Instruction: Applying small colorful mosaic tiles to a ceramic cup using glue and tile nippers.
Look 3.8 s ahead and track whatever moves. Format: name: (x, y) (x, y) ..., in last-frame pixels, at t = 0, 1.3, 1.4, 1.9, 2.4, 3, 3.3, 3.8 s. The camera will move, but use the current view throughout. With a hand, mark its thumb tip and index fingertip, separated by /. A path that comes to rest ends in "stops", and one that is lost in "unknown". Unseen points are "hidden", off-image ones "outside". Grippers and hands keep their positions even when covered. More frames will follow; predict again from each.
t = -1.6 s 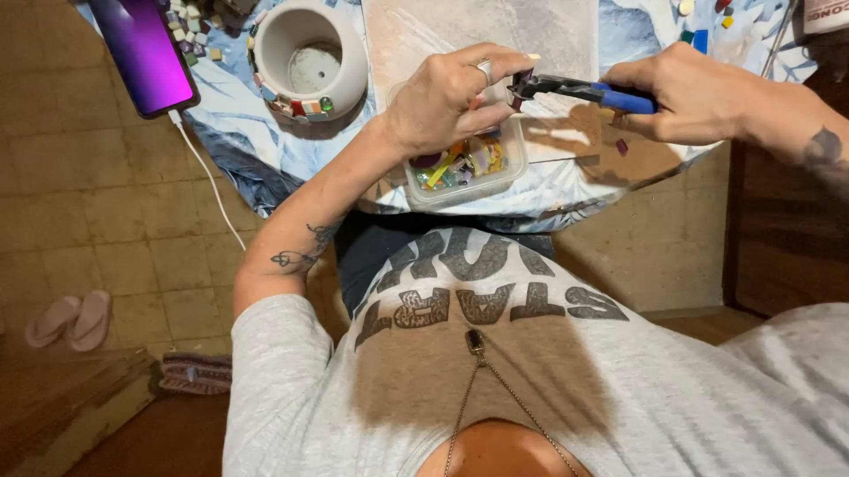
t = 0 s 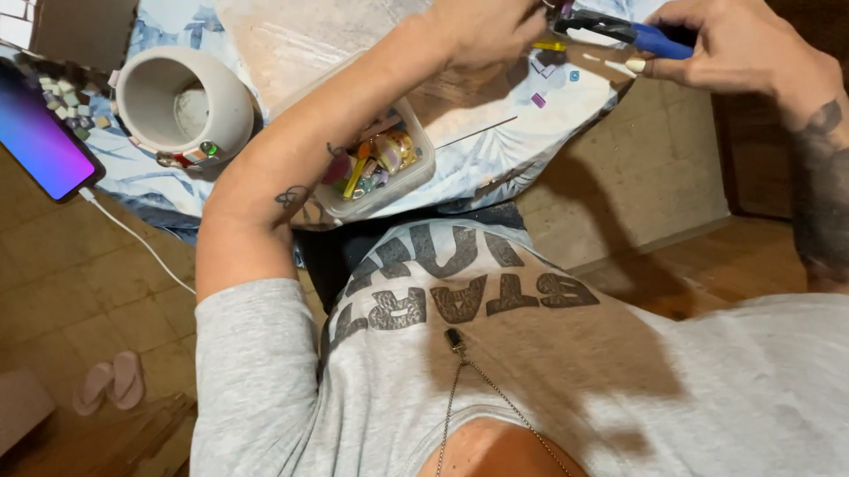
blue-handled tile nippers: (621, 30) outside stops
purple glass strip: (553, 5) (360, 126) (363, 122) (346, 128) hidden hidden hidden hidden
small purple tile piece: (539, 99) (539, 99) (539, 99) (514, 92) hidden hidden hidden hidden
short yellow glass strip: (548, 46) (548, 46) (548, 46) (548, 46) (548, 46) (548, 46) (546, 42) (477, 73)
left hand: (555, 5)/(542, 16) (371, 138)/(359, 110) (373, 139)/(363, 102) (350, 154)/(345, 110) (340, 163)/(334, 117) (378, 172)/(367, 127) (419, 151)/(427, 104) (443, 88)/(464, 86)
right hand: (646, 70)/(649, 43) (554, 85)/(568, 82) (533, 100)/(550, 96) (497, 97)/(510, 93) (411, 130)/(417, 111) (556, 48)/(558, 39) (555, 49)/(570, 35) (531, 61)/(562, 30)

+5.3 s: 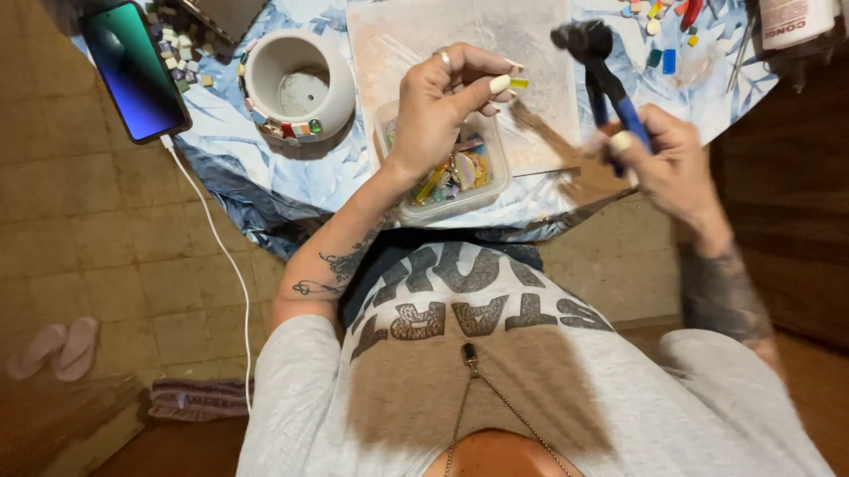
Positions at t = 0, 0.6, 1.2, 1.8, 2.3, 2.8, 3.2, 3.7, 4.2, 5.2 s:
blue-handled tile nippers: (606, 86) (576, 46) (547, 58) (573, 112) (564, 119) (563, 121) (563, 121) (562, 122) (564, 127) (679, 131)
short yellow glass strip: (517, 83) (516, 89) (508, 122) (491, 104) (493, 114) (494, 117) (495, 117) (493, 118) (496, 123) hidden
left hand: (500, 82)/(506, 71) (489, 112)/(499, 78) (505, 135)/(518, 94) (483, 119)/(493, 82) (487, 139)/(498, 90) (488, 141)/(500, 95) (487, 138)/(501, 94) (487, 144)/(499, 96) (490, 145)/(503, 101) (619, 113)/(631, 97)
right hand: (603, 142)/(602, 136) (515, 88)/(560, 107) (508, 113)/(555, 113) (598, 151)/(588, 135) (596, 156)/(571, 139) (598, 155)/(597, 144) (598, 156)/(589, 141) (598, 152)/(606, 137) (605, 156)/(606, 147) (695, 169)/(698, 158)

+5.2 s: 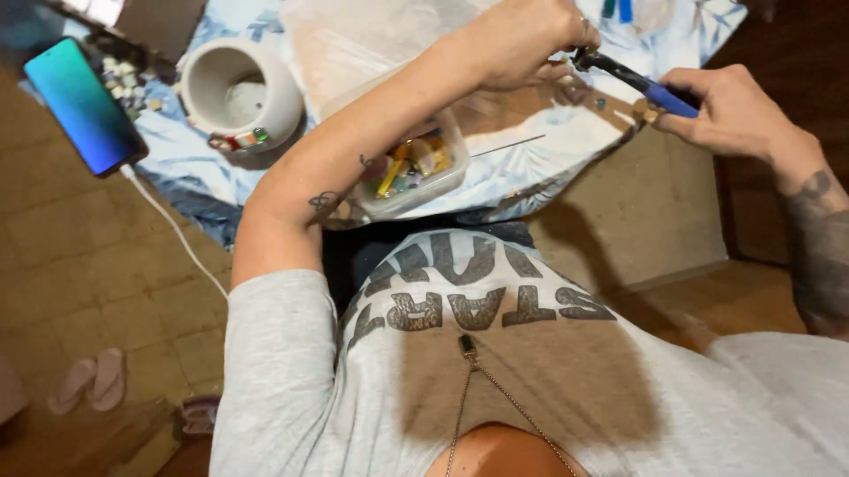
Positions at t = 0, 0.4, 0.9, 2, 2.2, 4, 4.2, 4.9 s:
blue-handled tile nippers: (634, 82) (644, 80) (667, 48) (527, 94) (528, 96) (688, 60) (661, 37) (647, 45)
short yellow glass strip: hidden hidden hidden (420, 103) (421, 103) (578, 87) stops
long orange glass strip: hidden hidden (404, 113) (404, 113) (404, 113) (404, 113) (404, 113) (391, 129)
left hand: (565, 73)/(575, 55) (593, 36)/(591, 42) unknown
right hand: (659, 119)/(661, 107) (668, 113)/(665, 84) (656, 91)/(698, 61) (548, 134)/(556, 119) (547, 138)/(561, 123) (659, 86)/(698, 109) (643, 70)/(669, 80) (372, 124)/(374, 109)

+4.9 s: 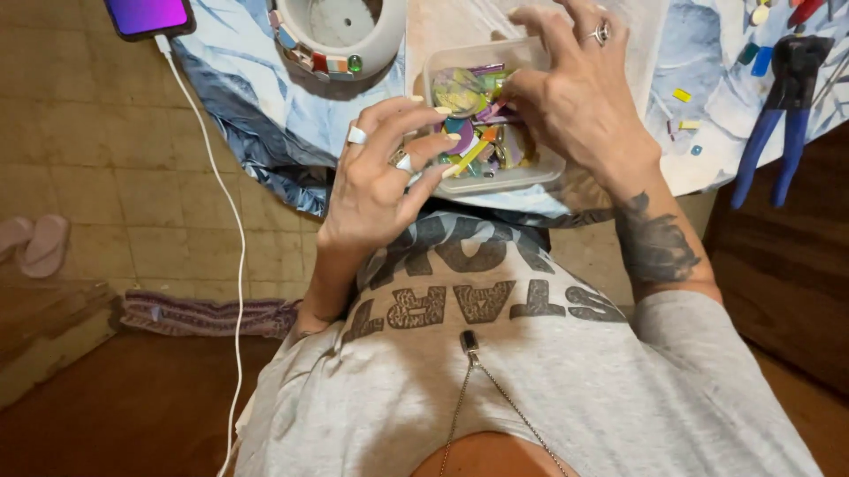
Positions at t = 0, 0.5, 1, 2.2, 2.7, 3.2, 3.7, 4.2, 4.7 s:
long orange glass strip: (494, 106) (651, 84) (682, 74) (717, 82) (710, 88) (699, 91) (695, 94) (709, 100) (636, 101)
round green patterned glass piece: (458, 91) hidden hidden hidden hidden hidden hidden hidden (486, 78)
left hand: (447, 157)/(447, 137) (480, 125)/(489, 116) (480, 133)/(505, 124) (498, 94)/(480, 116) (515, 90)/(496, 106) (491, 84)/(490, 104) (519, 90)/(490, 101) (528, 93)/(491, 91) (475, 97)/(473, 73)
right hand: (497, 101)/(504, 85) (638, 97)/(647, 97) (646, 94)/(650, 94) (652, 103)/(653, 97) (649, 104)/(651, 99) (645, 105)/(647, 101) (642, 107)/(644, 99) (654, 110)/(657, 105) (584, 121)/(586, 118)

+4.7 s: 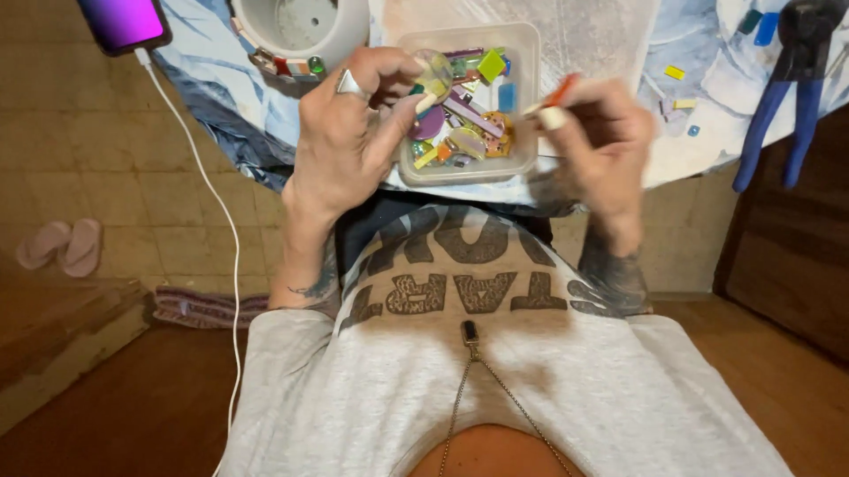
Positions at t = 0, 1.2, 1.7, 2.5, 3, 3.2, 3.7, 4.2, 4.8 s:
blue-handled tile nippers: (792, 85) (699, 132) (653, 140) (658, 131) (661, 132) (666, 131) (658, 133) (653, 127) (616, 114)
small dark green tile: (418, 90) (593, 102) (577, 118) (580, 116) (579, 112) (581, 109) (574, 116) (571, 115) (532, 116)
left hand: (419, 94)/(413, 69) (589, 122)/(546, 96) (568, 118)/(550, 99) (582, 128)/(546, 107) (575, 123)/(543, 107) (572, 121)/(541, 105) (574, 128)/(533, 112) (567, 125)/(532, 114) (519, 121)/(484, 120)
right hand: (548, 111)/(549, 107) (733, 172)/(697, 202) (696, 191)/(656, 172) (697, 182)/(662, 172) (700, 179)/(661, 163) (705, 178)/(664, 161) (696, 182)/(661, 165) (687, 178)/(663, 165) (649, 162)/(641, 148)

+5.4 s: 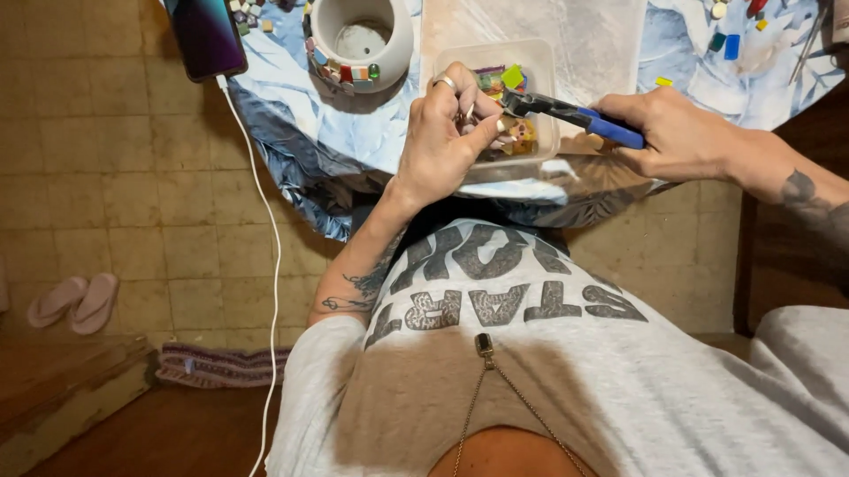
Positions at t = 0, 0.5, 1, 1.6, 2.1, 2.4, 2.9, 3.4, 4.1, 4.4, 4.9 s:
blue-handled tile nippers: (573, 117) (650, 64) outside (845, 143) (760, 78) (712, 68) stops
small dark green tile: (504, 114) (514, 105) (605, 115) (668, 121) (668, 121) (668, 121) (668, 121) hidden hidden hidden hidden
long yellow glass strip: hidden hidden hidden hidden (452, 154) (452, 154) (469, 129) (489, 101) (482, 107) (481, 115) hidden
left hand: (497, 118)/(467, 114) (518, 111)/(472, 107) (674, 103)/(681, 108) (699, 59)/(677, 64) (450, 110)/(444, 94) (440, 136)/(430, 123) (423, 146)/(418, 132) (431, 155)/(416, 125) (430, 146)/(415, 125) (432, 147)/(417, 126) (427, 154)/(411, 129)
right hand: (615, 143)/(608, 139) (644, 117)/(642, 119) (812, 170)/(784, 174) (803, 151)/(785, 168) (740, 110)/(785, 94) (580, 94)/(576, 66) (486, 131)/(462, 124) (501, 141)/(473, 114) (495, 95)/(478, 81) (503, 96)/(487, 78) (472, 121)/(464, 126)

